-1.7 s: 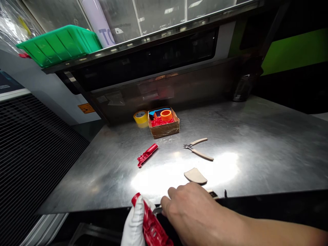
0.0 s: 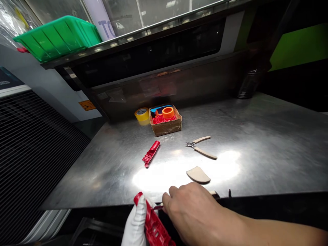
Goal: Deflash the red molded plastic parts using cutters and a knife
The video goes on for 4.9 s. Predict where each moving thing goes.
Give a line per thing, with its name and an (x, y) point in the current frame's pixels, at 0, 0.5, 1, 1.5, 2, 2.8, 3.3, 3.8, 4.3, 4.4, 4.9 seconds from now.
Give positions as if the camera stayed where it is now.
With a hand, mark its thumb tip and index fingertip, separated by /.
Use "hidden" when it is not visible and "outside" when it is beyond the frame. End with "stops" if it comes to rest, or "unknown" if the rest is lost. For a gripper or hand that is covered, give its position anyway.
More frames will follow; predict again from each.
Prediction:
metal utility knife: (184, 201) (166, 207) (186, 197) (187, 198) (187, 199) (188, 200) (187, 200) (184, 201) (183, 202) (184, 197) (182, 189)
right hand: (178, 216)/(177, 218) (171, 207)/(179, 217) (173, 214)/(177, 215) (170, 220)/(176, 216) (172, 221)/(176, 217) (171, 221)/(175, 217) (170, 219)/(174, 216) (170, 213)/(172, 215) (173, 208)/(172, 212) (170, 202)/(174, 207) (180, 190)/(185, 198)

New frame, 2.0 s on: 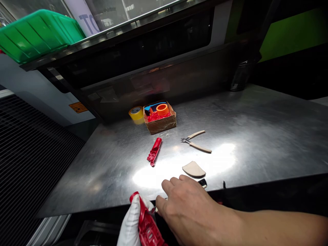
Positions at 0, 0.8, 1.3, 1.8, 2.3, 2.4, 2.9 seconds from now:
metal utility knife: (180, 196) (181, 197) (180, 197) (177, 198) (176, 200) (176, 195) (175, 186)
left hand: (137, 197)/(142, 191) (138, 197)/(144, 192) (140, 193)/(150, 198) (142, 194)/(147, 205) (139, 194)/(146, 207) (137, 195)/(145, 209) (137, 194)/(146, 206)
right hand: (167, 218)/(171, 214) (167, 218)/(171, 214) (166, 216)/(169, 213) (165, 210)/(167, 212) (168, 206)/(167, 210) (164, 200)/(169, 204) (174, 187)/(180, 194)

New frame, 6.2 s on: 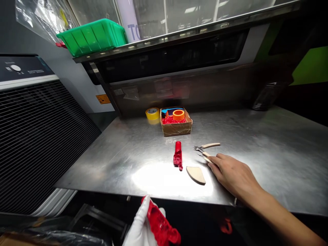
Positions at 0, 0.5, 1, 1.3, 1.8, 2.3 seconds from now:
red molded plastic part: (160, 223) (162, 226) (163, 231) (155, 235) (153, 245) outside
left hand: (152, 195)/(150, 216) (151, 199)/(153, 217) (159, 201)/(158, 216) (148, 199)/(150, 221) (148, 205)/(147, 225) (149, 214)/(155, 210)
right hand: (212, 163)/(208, 162) (190, 189)/(188, 193) (174, 223)/(174, 230) (173, 217)/(176, 226) (164, 225)/(170, 235) (168, 230)/(165, 239)

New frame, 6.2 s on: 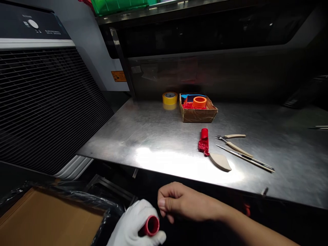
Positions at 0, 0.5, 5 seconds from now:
red molded plastic part: (151, 226) (139, 226) hidden
metal utility knife: (247, 158) (247, 158) (218, 181)
left hand: (161, 230)/(154, 234) (153, 233)/(148, 225) unknown
right hand: (158, 208)/(165, 219) (159, 223)/(167, 227) (212, 186)/(218, 191)

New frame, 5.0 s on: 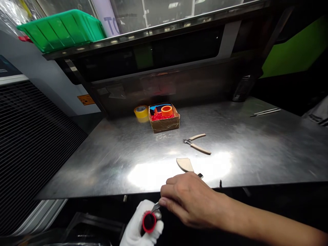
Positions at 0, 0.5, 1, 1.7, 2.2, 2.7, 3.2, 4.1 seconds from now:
red molded plastic part: hidden hidden (139, 214) (150, 239) (143, 229) (137, 219) (134, 215) (141, 225)
metal utility knife: (175, 193) (173, 200) (170, 206) (161, 221) (172, 203) (169, 210) stops
right hand: (163, 202)/(172, 205) (160, 208)/(169, 213) (158, 210)/(168, 218) (155, 244)/(143, 227) (160, 210)/(165, 216) (157, 212)/(163, 222) (150, 228)/(159, 235) (158, 216)/(170, 222)

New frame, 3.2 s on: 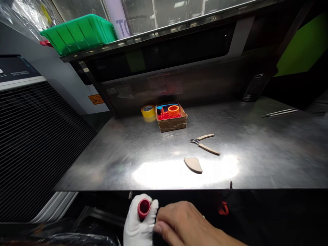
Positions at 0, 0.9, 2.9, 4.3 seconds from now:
red molded plastic part: (143, 209) (151, 220) (150, 229) (145, 223)
metal utility knife: (179, 206) (180, 205) (181, 200) (202, 176)
left hand: (157, 202)/(151, 204) (141, 197)/(148, 198) (144, 202)/(150, 198) (141, 196)/(150, 209)
right hand: (160, 223)/(169, 230) (168, 212)/(180, 218) (169, 207)/(168, 213) (184, 177)/(187, 178)

